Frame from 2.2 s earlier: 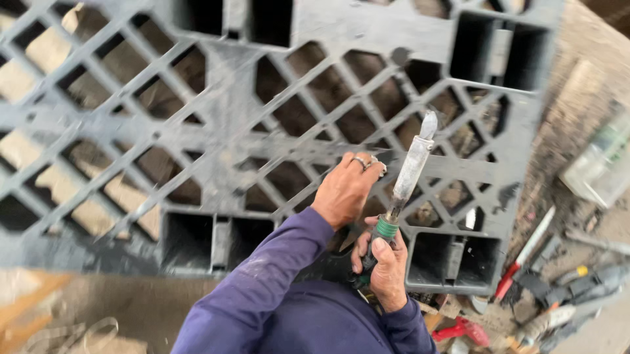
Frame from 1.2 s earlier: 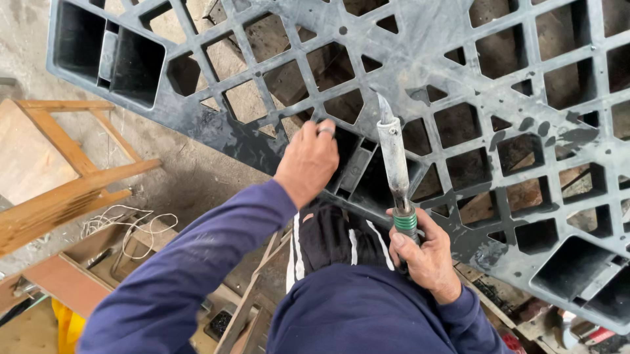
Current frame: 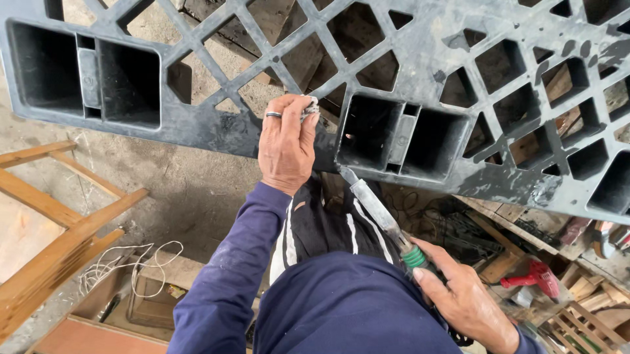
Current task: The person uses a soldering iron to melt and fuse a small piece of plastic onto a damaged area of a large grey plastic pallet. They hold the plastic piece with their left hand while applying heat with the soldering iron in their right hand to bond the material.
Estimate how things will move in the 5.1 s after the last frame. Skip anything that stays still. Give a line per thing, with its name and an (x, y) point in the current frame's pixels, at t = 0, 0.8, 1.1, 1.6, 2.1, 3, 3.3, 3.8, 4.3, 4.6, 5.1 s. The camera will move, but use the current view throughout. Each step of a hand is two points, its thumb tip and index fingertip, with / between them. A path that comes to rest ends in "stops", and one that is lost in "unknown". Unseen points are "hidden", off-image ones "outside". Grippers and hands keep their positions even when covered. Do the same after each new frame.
soldering iron with green and black handle: (400, 239) (385, 224) (386, 226) (386, 228) (385, 226) (402, 228) (409, 224) (436, 195) (447, 167) (449, 162) (453, 159)
small crumpled grey-white scrap: (310, 106) (318, 118) (324, 127) (314, 129) (315, 124) (318, 123) (319, 127) (320, 130) (316, 126) stops
left hand: (313, 115)/(306, 100) (321, 133)/(320, 111) (331, 140)/(326, 112) (327, 131)/(316, 102) (328, 128)/(318, 101) (332, 125)/(318, 102) (332, 124)/(319, 102) (330, 125)/(314, 102) (332, 120)/(309, 96) stops
right hand: (419, 271)/(414, 242) (402, 258)/(404, 221) (400, 259)/(405, 224) (400, 259)/(405, 226) (399, 258)/(404, 225) (422, 258)/(422, 223) (431, 253)/(427, 220) (467, 210)/(448, 181) (480, 178)/(456, 152) (484, 175)/(458, 143) (493, 166)/(457, 137)

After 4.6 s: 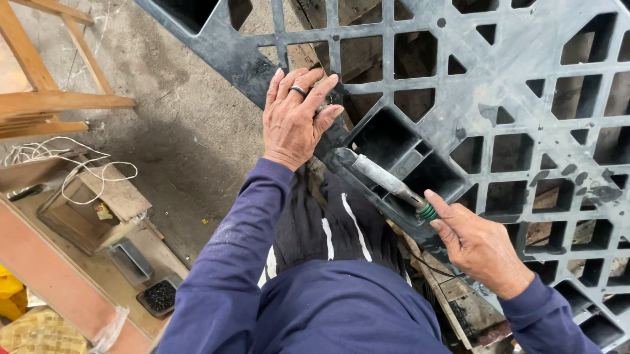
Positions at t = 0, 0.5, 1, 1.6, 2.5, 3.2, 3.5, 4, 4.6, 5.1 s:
soldering iron with green and black handle: (413, 200) (421, 197) (429, 193) (425, 186) (434, 196) (433, 173) (434, 170) (444, 180) (427, 189) (407, 206)
left hand: (341, 108)/(331, 76) (344, 105)/(332, 75) (343, 106)/(329, 76) (341, 103)/(327, 77) (327, 130)/(330, 102) (325, 129)/(327, 98) (324, 128)/(327, 99) (326, 129)/(329, 98) (328, 125)/(332, 98) (322, 123)/(327, 97)
right hand: (434, 225)/(428, 188) (448, 217)/(434, 180) (455, 214)/(440, 178) (455, 208)/(440, 170) (463, 212)/(444, 181) (459, 180)/(438, 162) (462, 174)/(440, 158) (470, 186)/(450, 168) (453, 208)/(432, 168) (428, 231)/(423, 194)

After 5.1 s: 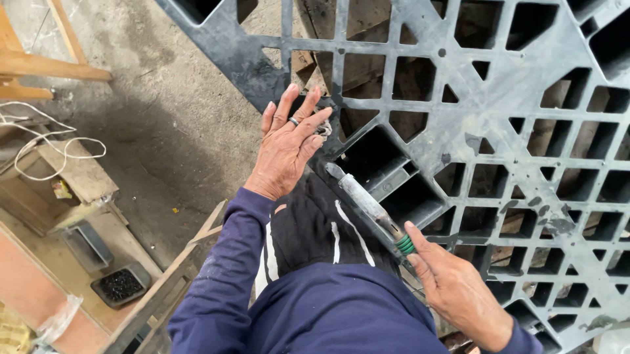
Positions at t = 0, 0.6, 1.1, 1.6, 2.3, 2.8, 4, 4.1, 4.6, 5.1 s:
soldering iron with green and black handle: (393, 229) (379, 240) (365, 233) (348, 238) (332, 238) (328, 246) (391, 225) (393, 235) (347, 261) (323, 263)
small crumpled grey-white scrap: (324, 128) (324, 125) (326, 120) (327, 121) (328, 115) (327, 116) (326, 119) (323, 120) (320, 133) (344, 74)
left hand: (322, 136)/(329, 111) (322, 132)/(330, 108) (322, 129)/(332, 99) (321, 128)/(331, 99) (323, 127)/(333, 95) (322, 131)/(336, 99) (320, 134)/(332, 104) (315, 139)/(326, 113) (319, 139)/(324, 129) (336, 83)/(334, 71)
right hand: (410, 257)/(409, 219) (395, 269)/(395, 232) (370, 268)/(383, 233) (348, 275)/(366, 241) (326, 276)/(345, 250) (322, 282)/(343, 256) (414, 258)/(407, 237) (413, 265)/(408, 244) (350, 298)/(347, 268) (340, 296)/(319, 272)

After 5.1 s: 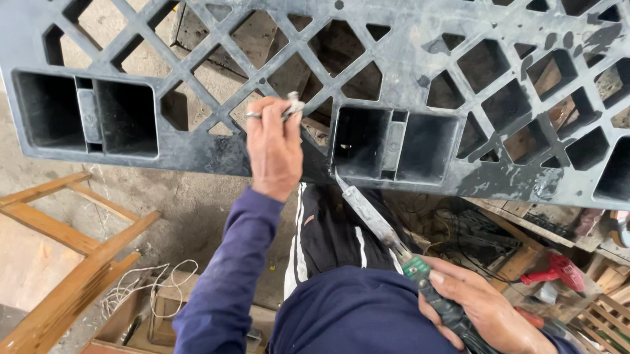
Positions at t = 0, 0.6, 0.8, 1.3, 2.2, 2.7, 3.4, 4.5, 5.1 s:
soldering iron with green and black handle: (402, 252) (382, 246) (373, 239) (371, 237) (365, 225) (365, 226) (376, 233) (364, 236) (365, 214)
small crumpled grey-white scrap: (293, 105) (294, 103) (294, 103) (308, 108) (304, 106) stops
left hand: (294, 116)/(284, 110) (298, 110)/(289, 101) (300, 111)/(292, 101) (310, 120)/(304, 106) (310, 117)/(302, 103) stops
right hand: (432, 272)/(407, 260) (417, 269)/(376, 258) (404, 259)/(368, 260) (404, 256)/(365, 255) (393, 242)/(360, 245) (397, 244)/(362, 241) (407, 253)/(373, 245) (396, 255)/(357, 253) (396, 229)/(363, 227)

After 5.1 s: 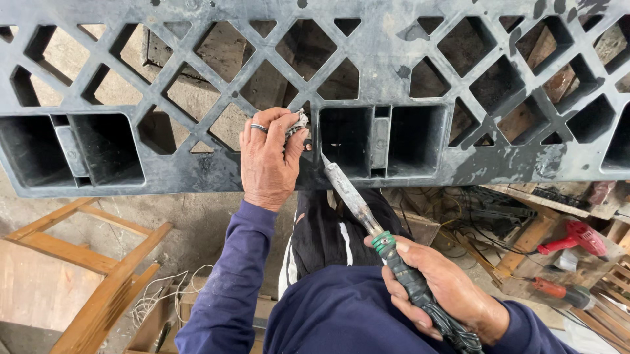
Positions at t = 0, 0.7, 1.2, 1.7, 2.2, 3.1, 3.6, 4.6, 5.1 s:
soldering iron with green and black handle: (373, 227) (374, 224) (373, 223) (375, 228) (376, 232) (372, 234) (373, 221) (372, 214) (370, 211)
right hand: (405, 242)/(372, 240) (401, 244)/(367, 233) (399, 243)/(365, 233) (401, 245)/(370, 237) (406, 248)/(375, 246) (401, 247)/(367, 249) (402, 236)/(366, 233) (402, 227)/(364, 224) (399, 222)/(363, 224)

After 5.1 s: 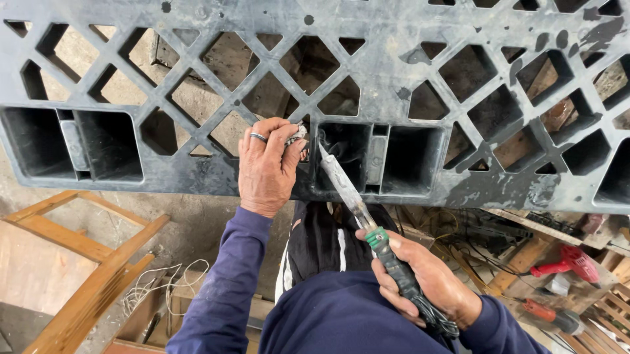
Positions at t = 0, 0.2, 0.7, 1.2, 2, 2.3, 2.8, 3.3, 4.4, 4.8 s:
left hand: (302, 143)/(293, 130) (303, 144)/(293, 131) (301, 144)/(293, 132) (299, 145)/(291, 134) (298, 143)/(291, 132) (298, 143)/(290, 132) (298, 144)/(287, 134) (296, 143)/(283, 134) stops
right hand: (394, 236)/(359, 234) (391, 237)/(357, 233) (390, 243)/(358, 241) (390, 250)/(360, 248) (395, 245)/(358, 240) (393, 242)/(358, 236) (395, 243)/(364, 236) (393, 240)/(358, 230) (377, 243)/(359, 222) (386, 238)/(356, 228)

